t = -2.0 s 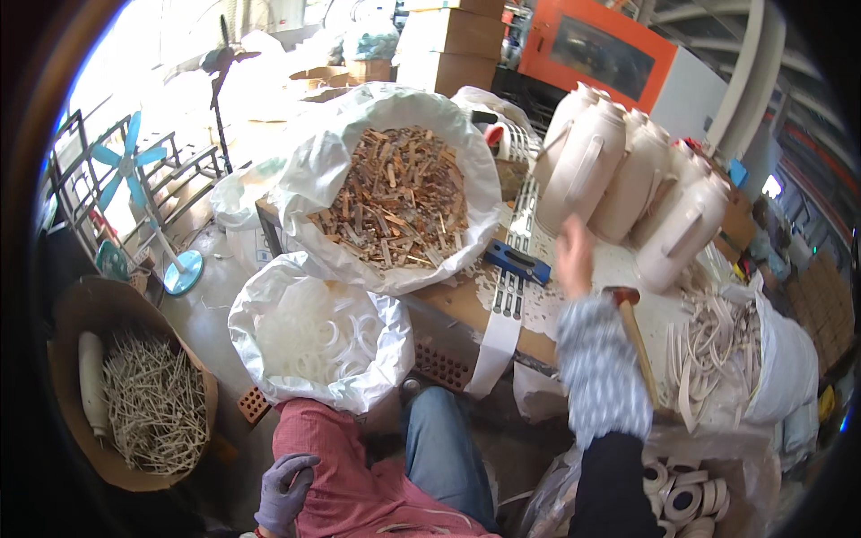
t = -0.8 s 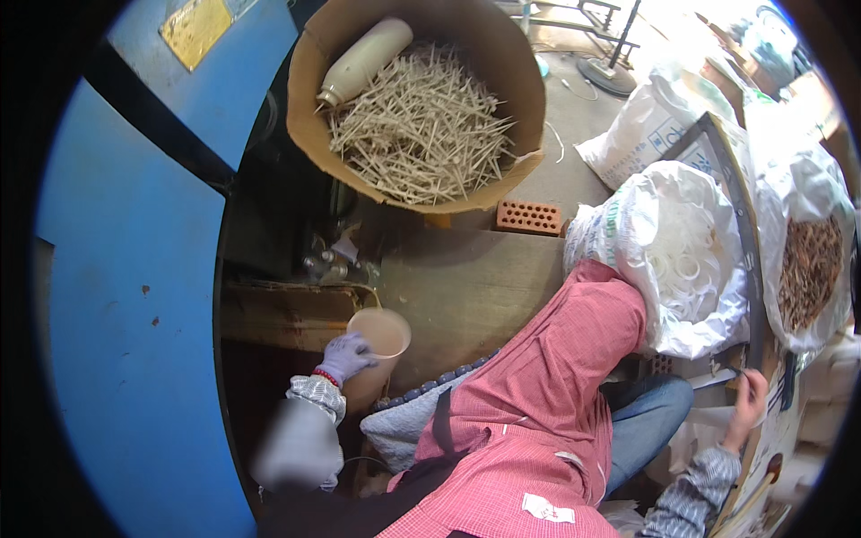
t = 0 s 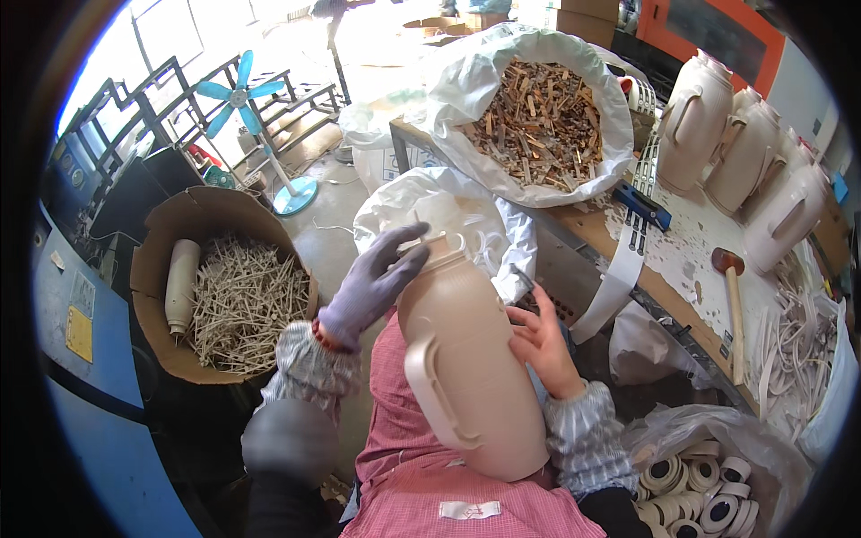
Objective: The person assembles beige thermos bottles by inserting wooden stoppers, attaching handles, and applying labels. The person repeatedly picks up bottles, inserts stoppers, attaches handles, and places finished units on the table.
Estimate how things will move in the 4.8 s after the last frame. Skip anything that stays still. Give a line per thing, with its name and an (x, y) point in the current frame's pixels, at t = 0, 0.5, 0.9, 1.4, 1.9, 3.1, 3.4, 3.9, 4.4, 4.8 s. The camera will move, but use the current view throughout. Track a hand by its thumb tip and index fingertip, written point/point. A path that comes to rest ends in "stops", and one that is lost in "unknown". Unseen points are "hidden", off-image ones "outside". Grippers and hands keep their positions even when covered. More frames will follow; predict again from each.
beige thermos body with handle: (465, 358) (454, 331) (416, 327) (419, 340) (420, 336) (282, 277) (191, 273) (488, 240) (503, 245) (510, 263)
narrow dark label sticker: (522, 278) (494, 379) (444, 346) (448, 335) (457, 328) hidden hidden hidden hidden hidden
translucent sealing ring: hidden hidden hidden hidden hidden (472, 248) (497, 262) (603, 246) (552, 253) hidden
left hand: (423, 261)/(422, 242) (401, 258)/(414, 254) (411, 294)/(399, 254) (432, 305)/(431, 273) (432, 297)/(415, 251) (242, 313)/(233, 322) (184, 262)/(167, 250) (515, 287)/(532, 241) (555, 292)/(562, 206) (558, 317)/(578, 243)
right hand: (509, 341)/(528, 289) (504, 370)/(508, 359) (456, 340)/(459, 341) (460, 327)/(464, 331) (457, 326)/(471, 325) (464, 255)/(463, 249) (492, 273)/(500, 275) (602, 262)/(597, 220) (558, 268)/(553, 260) (560, 301)/(554, 296)

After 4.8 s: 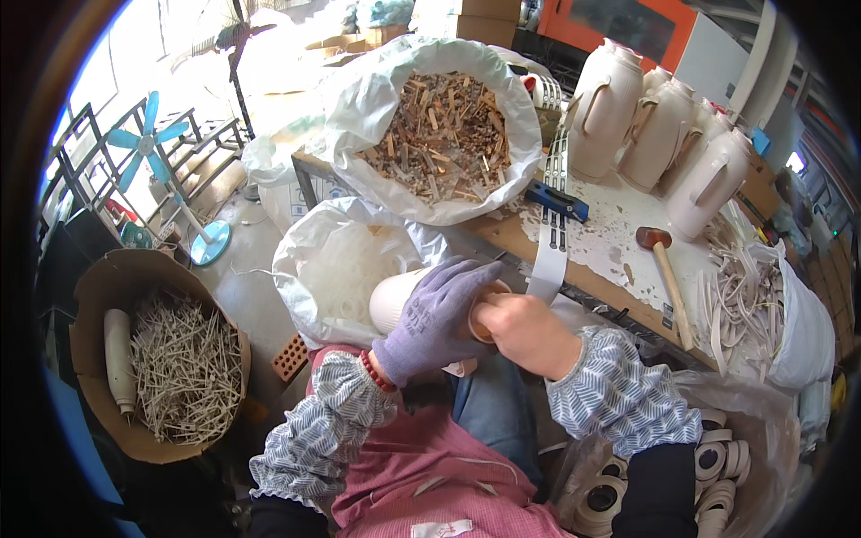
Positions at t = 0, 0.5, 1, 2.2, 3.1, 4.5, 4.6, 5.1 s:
beige thermos body with handle: (425, 308) (431, 312) (444, 314) (423, 433) (445, 452) (429, 462) (430, 461) (438, 448)
copper handle trim strip: hidden hidden hidden (437, 175) (441, 348) (410, 400) (410, 400) hidden
left hand: (488, 341)/(494, 264) (487, 352)/(507, 296) (495, 360)/(512, 305) (306, 462)/(302, 435) (428, 410)/(434, 392) (401, 414)/(411, 397) (402, 415)/(411, 400) (410, 430)/(411, 412)
right hand: (486, 325)/(479, 321) (489, 334)/(490, 327) (487, 344)/(486, 332) (436, 185)/(442, 181) (449, 350)/(447, 341) (431, 403)/(430, 394) (433, 405)/(424, 391) (439, 178)/(438, 175)

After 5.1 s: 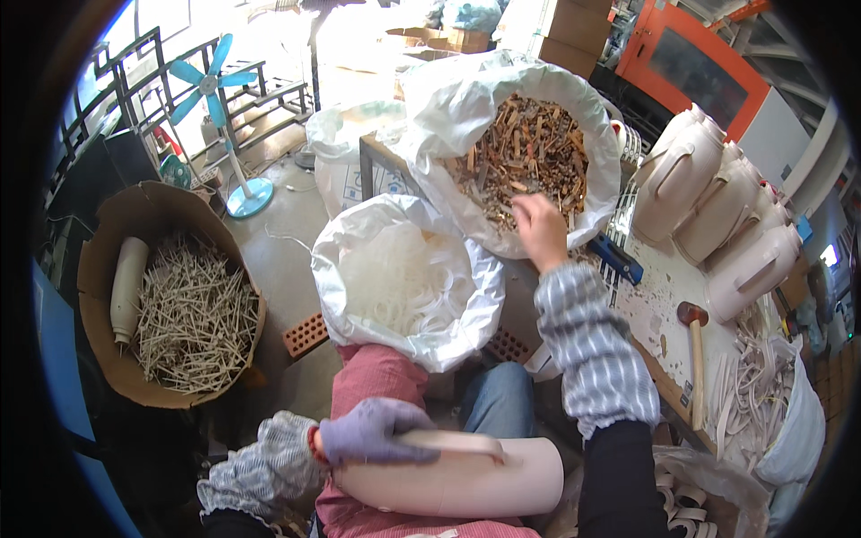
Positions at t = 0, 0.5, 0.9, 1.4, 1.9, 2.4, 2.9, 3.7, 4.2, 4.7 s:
beige thermos body with handle: (451, 477) (447, 464) (444, 474) (444, 474) (411, 458) (428, 453) (552, 425) (564, 366) (529, 345) (512, 370)
copper handle trim strip: hidden hidden hidden hidden hidden hidden (587, 370) (594, 311) (552, 279) (522, 297)
copper handle trim strip: hidden (543, 195) (461, 401) (435, 449) (412, 488) hidden hidden hidden hidden hidden
wooden-handled mallet: (697, 355) (697, 355) (697, 355) (697, 355) (697, 355) (697, 355) (697, 355) (645, 327) (696, 378) (696, 378)
left hand: (428, 455)/(430, 435) (409, 463)/(425, 432) (431, 400)/(437, 380) (424, 465)/(420, 446) (394, 510)/(388, 477) (398, 503)/(405, 476) (472, 351)/(478, 341) (497, 291)/(507, 273) (474, 242)/(482, 247) (428, 294)/(432, 298)
right hand: (514, 208)/(513, 203) (546, 200)/(541, 193) (446, 427)/(437, 398) (430, 455)/(424, 446) (432, 505)/(427, 489) (430, 506)/(426, 483) (627, 350)/(616, 336) (631, 319)/(640, 305) (668, 515)/(683, 513) (647, 503)/(665, 490)

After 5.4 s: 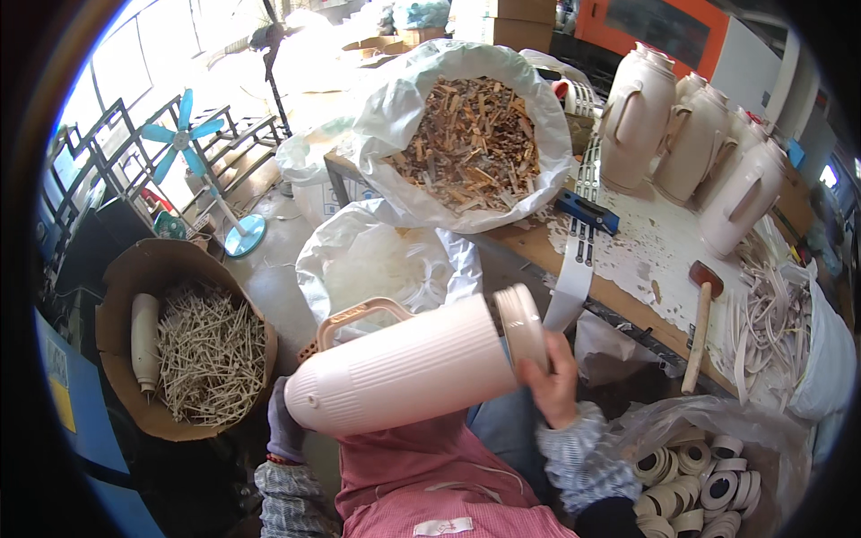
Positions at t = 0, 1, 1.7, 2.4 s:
beige thermos body with handle: (401, 370) (405, 385) (424, 373) (456, 403)
left hand: (280, 379)/(297, 381) (265, 361)/(268, 327) (267, 356)/(269, 333) (387, 394)/(382, 394)
right hand: (519, 363)/(530, 332) (506, 345)/(484, 340) (519, 336)/(498, 342) (779, 378)/(780, 378)

